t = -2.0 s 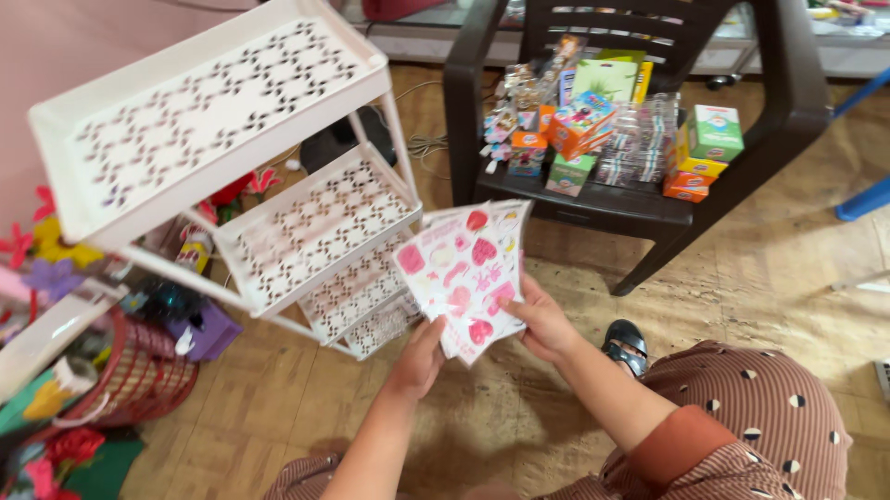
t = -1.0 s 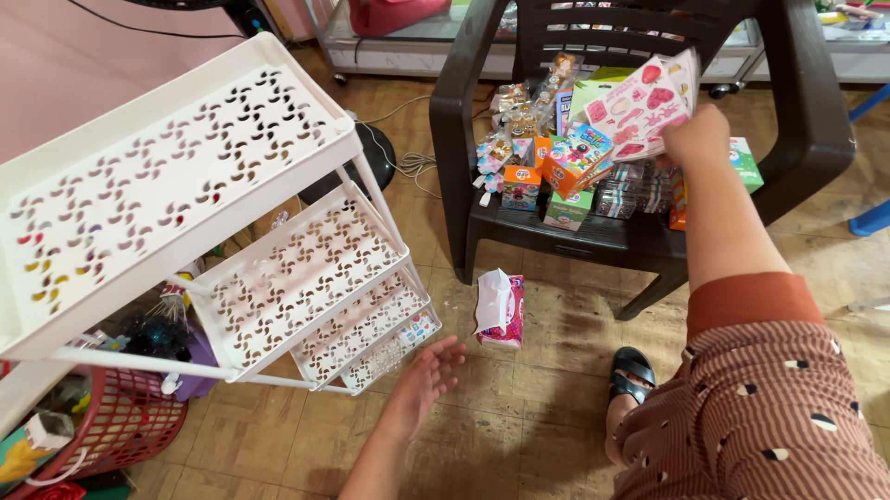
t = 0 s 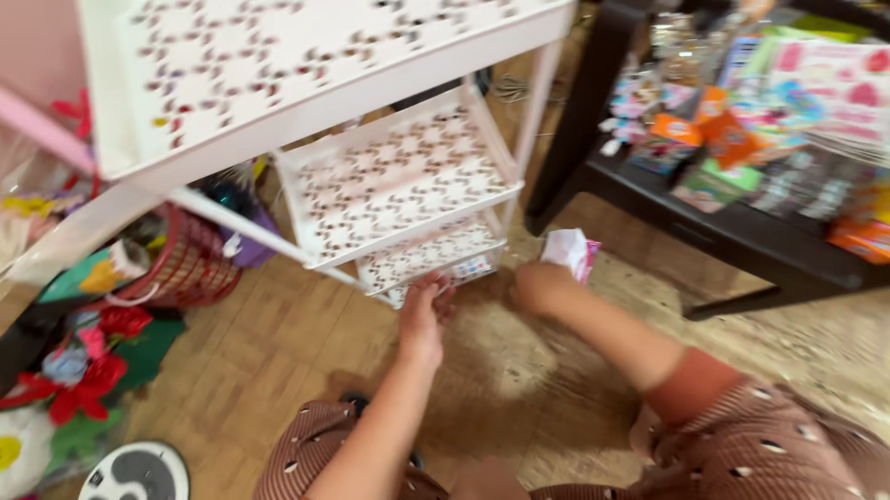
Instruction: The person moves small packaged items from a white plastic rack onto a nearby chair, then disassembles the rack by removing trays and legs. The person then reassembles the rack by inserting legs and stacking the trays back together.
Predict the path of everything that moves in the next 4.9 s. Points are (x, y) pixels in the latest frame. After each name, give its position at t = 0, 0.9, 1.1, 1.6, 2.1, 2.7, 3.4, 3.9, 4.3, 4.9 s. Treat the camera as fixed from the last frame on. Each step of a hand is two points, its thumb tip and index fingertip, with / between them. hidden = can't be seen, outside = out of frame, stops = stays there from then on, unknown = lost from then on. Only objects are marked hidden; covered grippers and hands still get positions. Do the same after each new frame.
colorful cartoon sticker sheets: (470, 267) hidden hidden hidden (418, 340) (431, 363) (433, 351) (450, 325) (521, 332) (687, 196)
clear gem sticker sheet: hidden hidden hidden hidden hidden hidden hidden (513, 301) (568, 332) hidden
left hand: (434, 288)/(436, 278) (407, 309)/(417, 300) (409, 308)/(419, 299) (412, 310)/(421, 301) (418, 337)/(422, 336) (413, 368)/(414, 353) (412, 359)/(415, 347) (438, 333)/(439, 316) (506, 331)/(510, 301) (683, 200)/(668, 176)
right hand: (507, 293)/(521, 291) (441, 253)/(445, 245) (446, 247)/(449, 241) (458, 263)/(461, 260) (449, 365)/(427, 350) (401, 274)/(406, 256) (421, 286)/(429, 263) (520, 319)/(525, 292) (589, 358)/(579, 309) (769, 231)/(812, 186)

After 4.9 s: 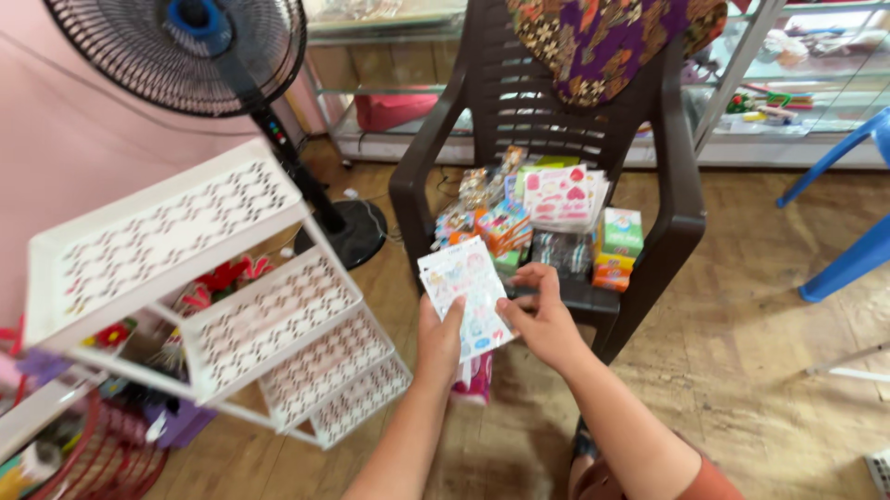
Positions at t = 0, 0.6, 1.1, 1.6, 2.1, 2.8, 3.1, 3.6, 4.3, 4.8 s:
colorful cartoon sticker sheets: (466, 296) (560, 205) (549, 211) (526, 216) stops
white tiered plastic rack: (271, 326) (271, 326) (271, 326) (271, 326) (271, 326) (271, 326) (271, 326) (245, 348) (248, 355) (243, 375)
white perforated tray: (164, 243) (164, 243) (164, 243) (164, 243) (164, 243) (164, 243) (164, 243) (168, 255) (172, 270) (155, 275)
white plastic rack leg: (331, 258) (331, 258) (331, 258) (331, 258) (331, 258) (331, 258) (331, 258) (319, 274) (333, 305) (314, 292)
white plastic rack leg: (128, 372) (128, 372) (128, 372) (128, 372) (128, 372) (128, 372) (128, 372) (130, 400) (135, 418) hidden
left hand: (461, 299)/(454, 286) (432, 275)/(435, 260) (332, 404)/(334, 393) (234, 427)/(222, 415) (226, 432)/(214, 424) (264, 443)/(292, 405) (205, 454)/(212, 434) (100, 361)/(128, 335) (104, 382)/(136, 359) (140, 385)/(165, 358)
right hand: (504, 306)/(520, 274) (571, 218)/(580, 196) (552, 224)/(563, 204) (492, 227)/(495, 217) (429, 321)/(428, 312) (349, 410)/(343, 367) (358, 332)/(358, 318) (332, 219)/(313, 228) (350, 232)/(347, 256) (175, 390)/(152, 352)

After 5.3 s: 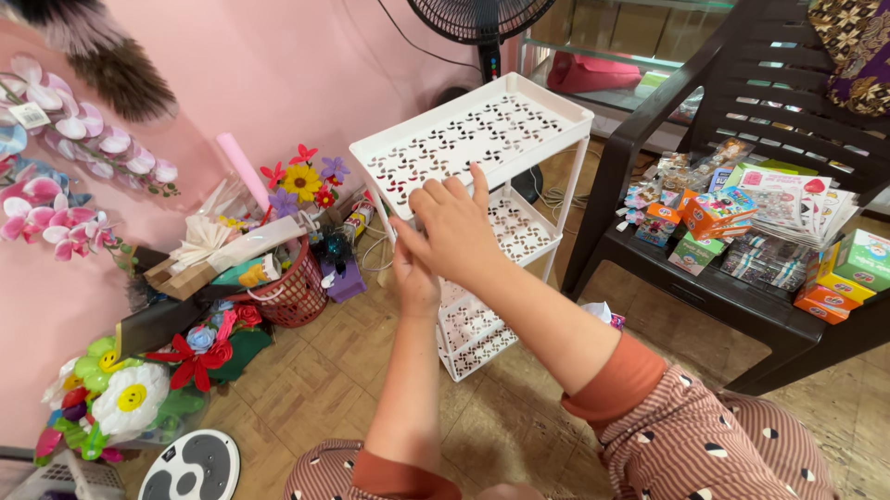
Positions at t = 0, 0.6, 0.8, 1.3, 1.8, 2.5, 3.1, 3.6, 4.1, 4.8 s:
white tiered plastic rack: (487, 250) (481, 253) (475, 255) (473, 256) (474, 244) (450, 254) (451, 272) (457, 277) (454, 298) (412, 341)
white perforated tray: (470, 143) (481, 148) (470, 151) (469, 150) (453, 142) (424, 147) (421, 182) (434, 179) (389, 199) (380, 223)
white plastic rack leg: (572, 185) (577, 182) (567, 179) (566, 179) (561, 153) (522, 225) (518, 270) (521, 281) (515, 183) hidden
white plastic rack leg: hidden hidden hidden hidden hidden (377, 214) hidden hidden (360, 125) (337, 123)
white plastic rack leg: hidden (387, 218) (382, 234) (382, 231) (369, 219) (346, 243) (332, 252) (340, 255) hidden hidden
left hand: (409, 238)/(419, 218) (366, 190)/(370, 173) (363, 187)/(377, 183) (353, 193)/(357, 182) (451, 249)/(426, 229) (377, 270)/(373, 263) (363, 246)/(367, 235) (393, 214)/(400, 203) (357, 255)/(358, 231) (359, 296)/(341, 261)
right hand: (396, 227)/(417, 214) (423, 237)/(440, 227) (424, 242)/(439, 231) (417, 240)/(431, 224) (505, 194)/(512, 161) (526, 245)/(512, 240) (535, 157)/(513, 150) (527, 170)/(513, 169) (493, 268)/(477, 279) (470, 277)/(460, 281)

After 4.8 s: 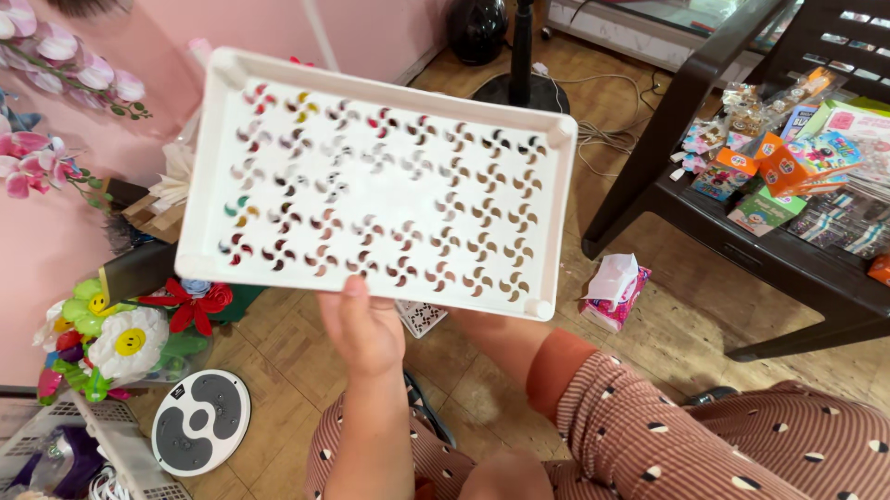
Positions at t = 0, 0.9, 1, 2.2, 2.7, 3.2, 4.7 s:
white tiered plastic rack: (421, 312) (338, 210) (354, 205) (353, 207) (357, 212) (357, 204) (349, 229)
white perforated tray: (381, 183) (526, 256) (532, 263) (515, 288) stops
white plastic rack leg: hidden (274, 261) (299, 244) (308, 239) (336, 232) (358, 230) (389, 240)
white plastic rack leg: hidden (380, 167) (406, 158) (412, 158) (432, 149) (455, 148) (457, 154)
white plastic rack leg: (320, 35) (282, 73) (308, 79) (314, 93) (309, 96) (309, 95) (276, 108)
white plastic rack leg: hidden (196, 134) (217, 124) (218, 128) (219, 136) (219, 136) (199, 175)
left hand: (355, 281)/(332, 230) (459, 269)/(446, 251) (434, 259)/(427, 248) (426, 277)/(426, 269) (351, 312)/(342, 299) (377, 295)/(376, 275) (404, 311)/(400, 283)
right hand: (487, 236)/(474, 237) (577, 295)/(568, 288) (565, 297)/(560, 290) (601, 267)/(596, 260) (517, 246)/(513, 235) (346, 251)/(347, 263) (370, 264)/(376, 288)

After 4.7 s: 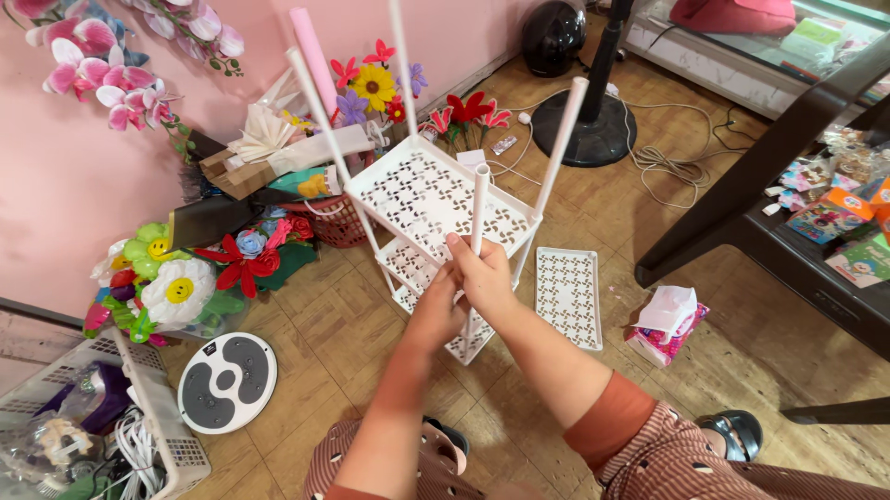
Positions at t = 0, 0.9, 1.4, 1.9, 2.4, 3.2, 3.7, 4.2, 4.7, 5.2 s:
white tiered plastic rack: (439, 201) (422, 200) (418, 219) (441, 215) (444, 210) (451, 207) (453, 206) (459, 197) (458, 199) (444, 198)
white plastic rack leg: (478, 219) (562, 210) (518, 241) (499, 245) (487, 232) (512, 238) (594, 135) (574, 321) (576, 291) (580, 277)
white plastic rack leg: (558, 147) (498, 188) (489, 212) (500, 217) (497, 215) (515, 196) (612, 150) (583, 318) (585, 291) (596, 285)
white plastic rack leg: (403, 67) (436, 55) (432, 68) (491, 62) (495, 65) (507, 61) (507, 64) (508, 77) (509, 70) (522, 65)
white plastic rack leg: (320, 118) (332, 74) (331, 92) (383, 70) (393, 71) (403, 64) (407, 66) (418, 70) (416, 62) (427, 48)
left hand: (471, 294)/(473, 265) (405, 284)/(402, 274) (490, 283)/(480, 262) (501, 293)/(502, 271) (498, 284)/(500, 265) (507, 282)/(500, 264) (507, 278)/(511, 271) (503, 275)/(505, 271) (503, 274)/(504, 257) (469, 283)/(478, 241)
right hand: (455, 239)/(454, 265) (525, 225)/(516, 213) (480, 248)/(474, 240) (477, 247)/(477, 268) (475, 241)/(474, 247) (486, 243)/(485, 247) (550, 188)/(547, 196) (559, 327)/(560, 331) (562, 311)/(575, 311) (519, 258)/(515, 259)

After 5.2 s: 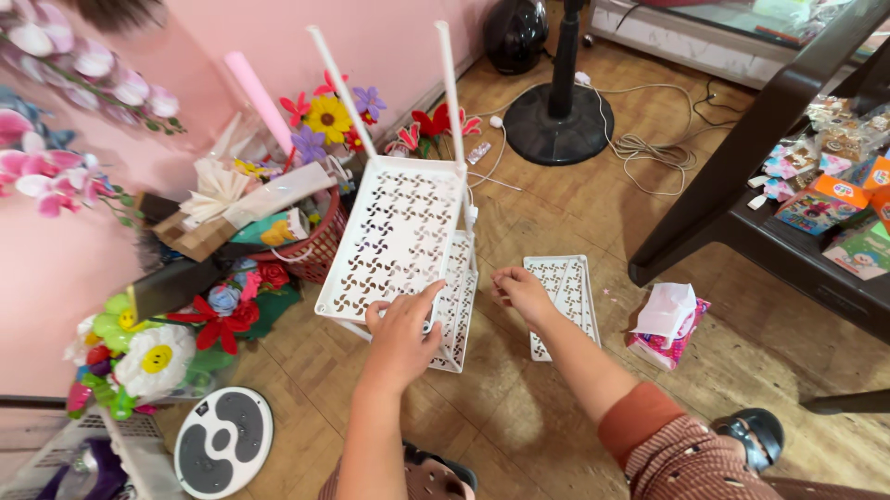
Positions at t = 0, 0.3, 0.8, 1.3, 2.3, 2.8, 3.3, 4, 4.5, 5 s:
white tiered plastic rack: (395, 243) (375, 262) (381, 266) (383, 277) (442, 233) (436, 228) (426, 234) (384, 285) (420, 260) (430, 255)
white plastic rack leg: (451, 94) (437, 119) (482, 177) (482, 255) (514, 246) (461, 256) (522, 263) (477, 252) (540, 216) (584, 253)
white plastic rack leg: (343, 94) (334, 111) (412, 118) (466, 147) (564, 153) (553, 161) (541, 168) (460, 227) (533, 193) (576, 245)
left hand: (439, 326)/(440, 281) (402, 352)/(405, 301) (342, 354)/(355, 326) (494, 334)/(469, 304) (499, 330)/(496, 302) (474, 333)/(471, 307) (464, 332)/(459, 314) (486, 323)/(475, 296) (513, 304)/(510, 295) (493, 329)/(479, 305)
right hand: (498, 278)/(494, 278) (487, 250)/(486, 243) (467, 229)/(462, 231) (454, 279)/(457, 297) (478, 279)/(491, 306) (439, 283)/(443, 306) (465, 281)/(467, 296) (462, 270)/(460, 275) (494, 238)/(495, 262) (574, 282)/(579, 281)

